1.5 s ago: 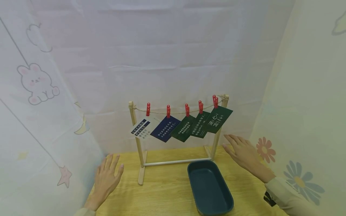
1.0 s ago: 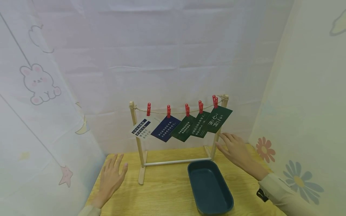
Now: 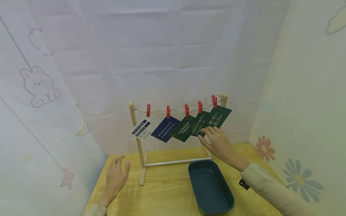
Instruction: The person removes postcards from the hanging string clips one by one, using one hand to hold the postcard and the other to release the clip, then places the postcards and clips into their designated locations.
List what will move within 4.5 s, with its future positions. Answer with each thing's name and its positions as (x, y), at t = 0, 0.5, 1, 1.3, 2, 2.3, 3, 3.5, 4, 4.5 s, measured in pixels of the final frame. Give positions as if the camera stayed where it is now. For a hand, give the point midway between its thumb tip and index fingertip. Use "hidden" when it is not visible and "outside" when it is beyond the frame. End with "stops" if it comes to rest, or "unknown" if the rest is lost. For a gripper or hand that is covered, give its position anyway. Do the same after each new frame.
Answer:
left hand: (129, 160) (133, 158) (134, 155) (136, 154) (138, 147) (140, 146) (144, 144) stops
right hand: (203, 135) (192, 130) (184, 126) (177, 122) (159, 117) (153, 113) (146, 109) (145, 111) (145, 108) (148, 107)

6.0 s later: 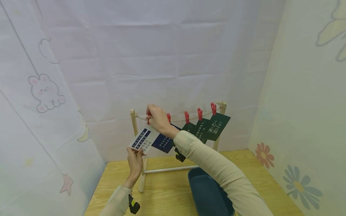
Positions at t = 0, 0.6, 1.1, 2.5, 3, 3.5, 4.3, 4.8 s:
white postcard with blue stripes: (144, 139) (144, 139) (143, 140) (141, 143) (140, 144) (140, 144) (138, 144) (139, 147)
red clothespin: (149, 119) (149, 118) (150, 117) (153, 127) (155, 136) (159, 145) (167, 151) (176, 157)
left hand: (142, 148) (141, 149) (141, 150) (139, 152) (137, 154) (135, 153) (131, 153) (132, 157)
right hand: (151, 116) (152, 113) (153, 113) (156, 130) (157, 139) (161, 146) (169, 154) (178, 158)

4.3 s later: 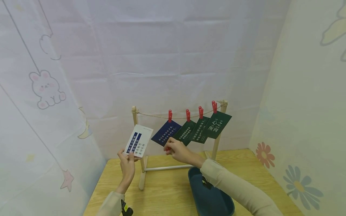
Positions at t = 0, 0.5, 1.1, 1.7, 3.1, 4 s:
white postcard with blue stripes: (138, 141) (139, 145) (138, 148) (141, 151) (147, 164) (149, 166)
red clothespin: (167, 149) (176, 155) (180, 161) (184, 163) (193, 171) (197, 175)
left hand: (131, 151) (132, 154) (131, 158) (134, 161) (140, 172) (143, 175)
right hand: (169, 152) (178, 156) (184, 162) (187, 165) (198, 173) (202, 176)

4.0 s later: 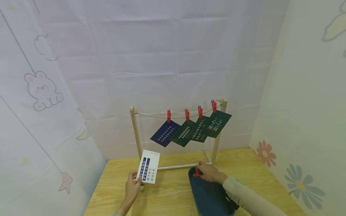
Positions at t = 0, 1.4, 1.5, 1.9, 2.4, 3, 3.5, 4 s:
white postcard with blue stripes: (148, 167) (156, 178) (157, 179) (161, 186) (164, 192) (166, 198) (168, 201) (168, 201)
red clothespin: (197, 175) (198, 180) (198, 180) (198, 181) (198, 182) (198, 179) (200, 179) (200, 178)
left hand: (143, 176) (152, 187) (153, 189) (157, 195) (159, 197) (163, 206) stops

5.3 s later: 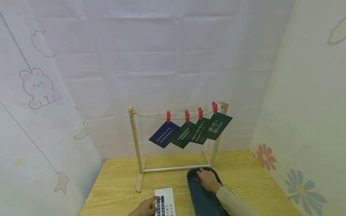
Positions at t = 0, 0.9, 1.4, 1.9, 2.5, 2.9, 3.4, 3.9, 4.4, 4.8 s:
left hand: (162, 206) (162, 208) (163, 198) (163, 190) (164, 185) (167, 180) (168, 175) (169, 167) (168, 158) (167, 151)
right hand: (202, 179) (203, 177) (201, 167) (194, 155) (191, 148) (186, 140) (177, 132) (172, 122) (168, 116) (167, 117)

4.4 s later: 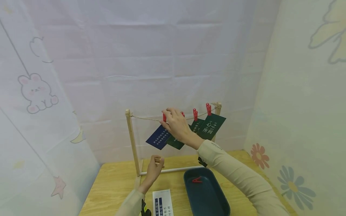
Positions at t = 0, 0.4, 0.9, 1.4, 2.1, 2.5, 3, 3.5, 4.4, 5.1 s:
left hand: (165, 159) (164, 153) (163, 149) (160, 150) (160, 151) (159, 150) (158, 151) stops

